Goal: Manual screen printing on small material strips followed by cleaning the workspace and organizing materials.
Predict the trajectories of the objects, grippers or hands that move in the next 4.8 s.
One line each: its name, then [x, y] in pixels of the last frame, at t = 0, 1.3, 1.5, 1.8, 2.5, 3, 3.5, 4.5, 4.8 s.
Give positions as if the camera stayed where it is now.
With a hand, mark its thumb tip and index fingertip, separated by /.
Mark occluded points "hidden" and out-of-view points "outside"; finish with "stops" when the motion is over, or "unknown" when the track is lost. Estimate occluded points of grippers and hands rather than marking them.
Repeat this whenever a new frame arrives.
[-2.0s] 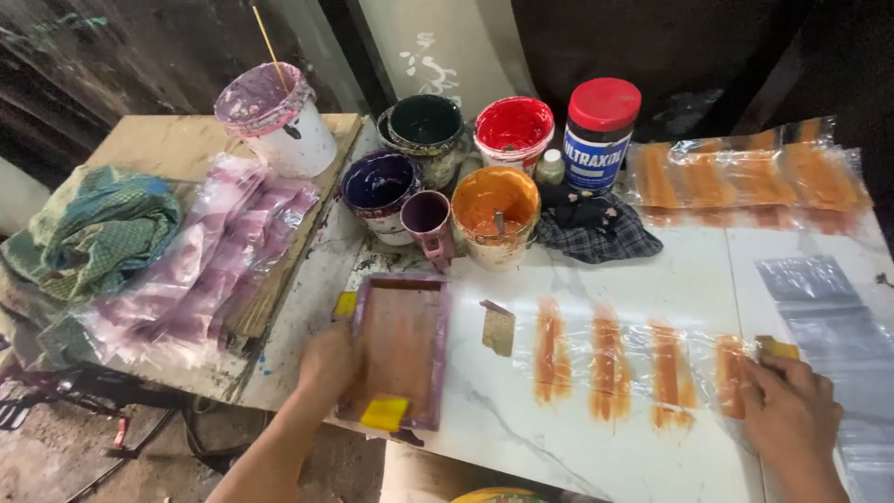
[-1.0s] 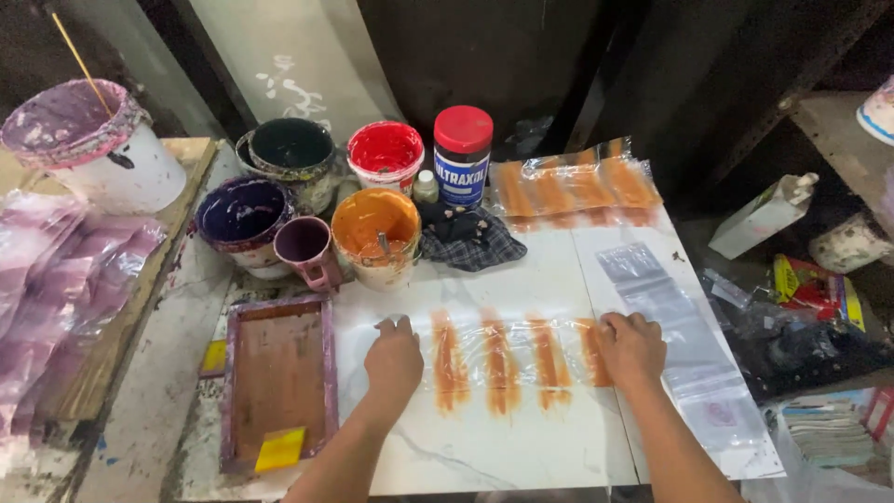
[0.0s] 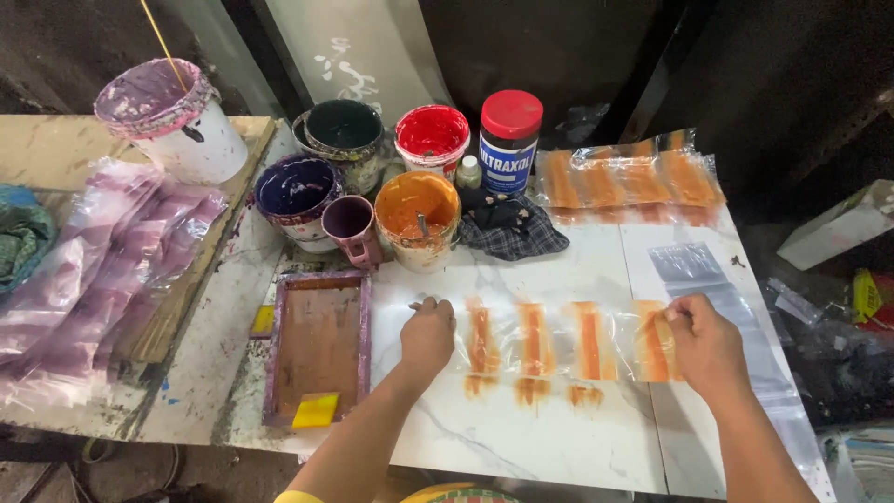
clear plastic strip with orange stripes: [562, 340] [618, 274] [635, 240] [640, 184] [631, 177] stops
black floral cloth: [497, 214] [497, 214] [497, 214] [497, 214] [497, 214] [497, 214] [498, 215] [568, 332] [553, 376]
left hand: [446, 318]/[444, 320] [503, 252]/[502, 260] [522, 216]/[525, 222] [544, 158]/[549, 161] [565, 193]/[586, 160] [490, 379]/[483, 360] [465, 394]/[455, 369] [554, 368]/[536, 329] [462, 383]/[463, 331]
right hand: [678, 313]/[670, 319] [737, 274]/[725, 268] [744, 241]/[731, 232] [751, 181]/[729, 174] [717, 231]/[718, 209] [637, 331]/[625, 337] [516, 234]/[520, 212] [623, 286]/[627, 299] [654, 367]/[663, 349]

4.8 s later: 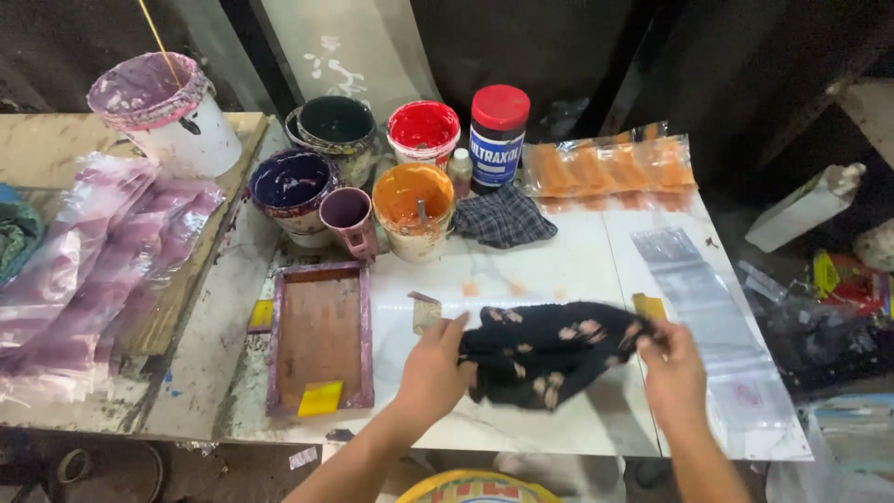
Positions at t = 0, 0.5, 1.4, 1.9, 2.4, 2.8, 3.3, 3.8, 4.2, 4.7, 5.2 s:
black floral cloth: [552, 352] [528, 370] [561, 313] [524, 294] [496, 364] [543, 386] [496, 318] [555, 372] [490, 314] [582, 358] [577, 374]
left hand: [464, 364]/[464, 314] [532, 389]/[518, 341] [548, 329]/[546, 292] [518, 317]/[506, 279] [497, 381]/[482, 335] [539, 400]/[530, 351] [510, 373]/[470, 326] [548, 375]/[531, 333] [485, 318]/[462, 285] [580, 353]/[571, 308] [575, 365]/[566, 323]
right hand: [644, 342]/[651, 326] [525, 370]/[533, 330] [551, 320]/[565, 285] [514, 301]/[521, 262] [487, 361]/[493, 320] [542, 380]/[558, 342] [467, 322]/[480, 292] [542, 402]/[545, 361] [482, 307]/[470, 287] [585, 357]/[591, 326] [581, 373]/[585, 336]

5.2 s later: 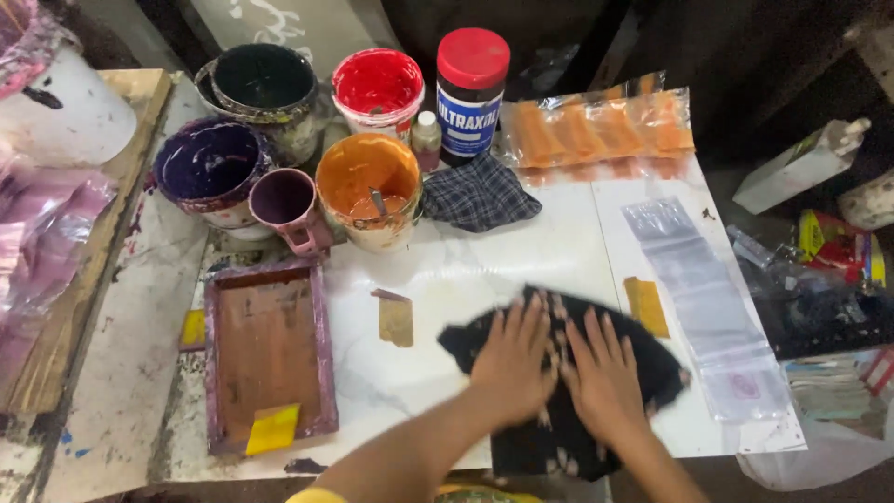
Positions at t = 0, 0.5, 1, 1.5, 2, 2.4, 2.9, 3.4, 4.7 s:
black floral cloth: [562, 377] [481, 343] [559, 396] [486, 335] [495, 393] [561, 358] [487, 375] [461, 335] [556, 397]
left hand: [559, 367]/[548, 316] [473, 350]/[452, 308] [547, 411]/[539, 352] [480, 333]/[457, 291] [467, 409]/[475, 345] [496, 419]/[482, 363] [467, 398]/[425, 343] [471, 414]/[428, 351] [452, 412]/[415, 346]
right hand: [564, 366]/[568, 325] [457, 322]/[449, 287] [551, 408]/[553, 363] [467, 310]/[459, 276] [472, 396]/[476, 338] [553, 322]/[563, 282] [450, 390]/[439, 335] [426, 328]/[416, 285] [586, 349]/[569, 327]

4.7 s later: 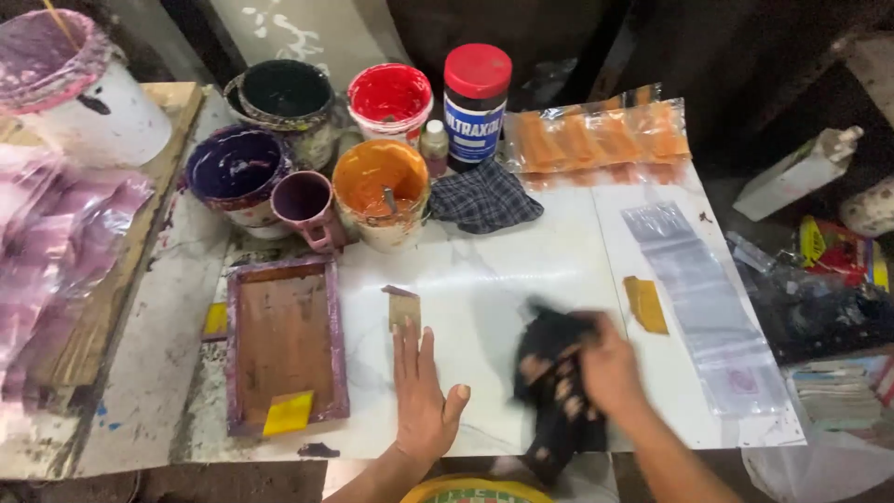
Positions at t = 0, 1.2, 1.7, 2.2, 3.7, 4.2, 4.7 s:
black floral cloth: [562, 384] [593, 339] [469, 383] [573, 333] [499, 349] [513, 403] [452, 409]
left hand: [462, 388]/[427, 329] [455, 385]/[421, 329] [454, 391]/[416, 332] [466, 381]/[431, 329] [475, 402]/[443, 341] [511, 436]/[480, 367] [434, 450]/[410, 373]
right hand: [590, 338]/[574, 317] [552, 320]/[567, 277] [427, 416]/[404, 359] [544, 314]/[550, 270] [467, 336]/[464, 293] [510, 430]/[495, 385] [435, 439]/[408, 396]

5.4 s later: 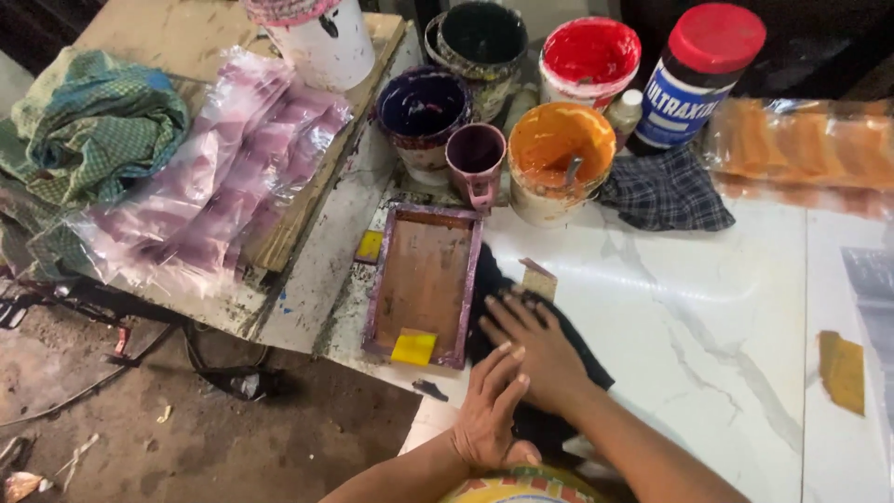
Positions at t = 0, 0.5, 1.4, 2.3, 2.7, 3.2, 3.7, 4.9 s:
black floral cloth: [528, 349] [695, 375] [647, 398] [678, 386] [649, 405] [654, 342] [723, 150] [664, 185]
pink mug: [476, 162] [476, 162] [476, 162] [476, 162] [476, 162] [476, 162] [478, 160] [478, 185]
left hand: [535, 462]/[525, 378] [528, 419]/[523, 374] [514, 379]/[495, 391] [625, 414]/[613, 330] [615, 382]/[612, 375] [617, 344]/[596, 310] [494, 188]/[478, 197] [480, 227]/[493, 229]
right hand: [493, 370]/[481, 320] [679, 379]/[704, 331] [613, 424]/[625, 364] [638, 384]/[653, 344] [675, 367]/[670, 355] [667, 344]/[666, 329] [705, 158]/[734, 142] [764, 336]/[665, 304]

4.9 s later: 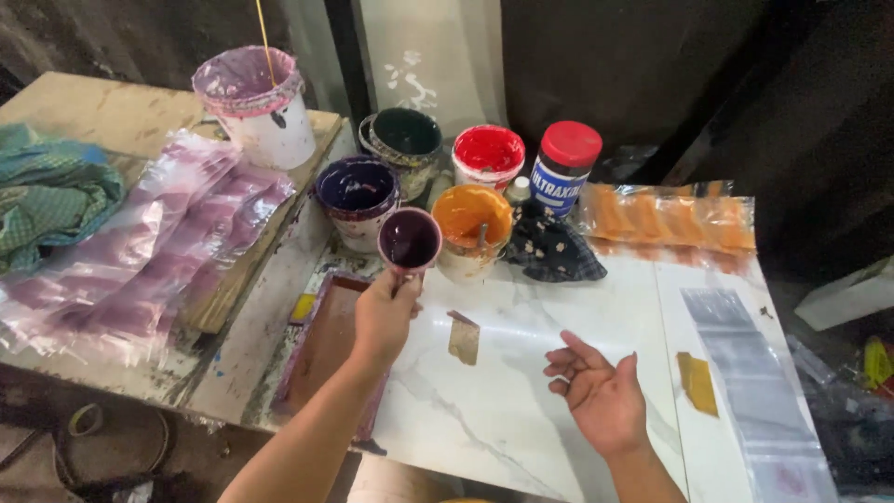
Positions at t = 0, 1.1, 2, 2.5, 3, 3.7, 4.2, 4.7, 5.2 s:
black floral cloth: [549, 245] [549, 245] [549, 245] [549, 245] [549, 245] [549, 245] [549, 245] [543, 241] [724, 262]
pink mug: [409, 246] [525, 333] [499, 339] [483, 338] [463, 320] [399, 222] [401, 231] stops
left hand: [412, 281]/[423, 283] [505, 381]/[497, 399] [495, 381]/[486, 390] [478, 384]/[474, 390] [458, 367]/[466, 364] [399, 239]/[412, 247] [410, 250]/[408, 252] [439, 267]/[403, 258] [546, 260]/[549, 255]
right hand: [633, 353]/[564, 337] [542, 421]/[533, 374] [568, 405]/[572, 350] [552, 400]/[564, 359] [600, 419]/[620, 383] [603, 428]/[625, 395] [560, 308]/[577, 277] [556, 231]/[558, 232] [747, 283]/[751, 266]

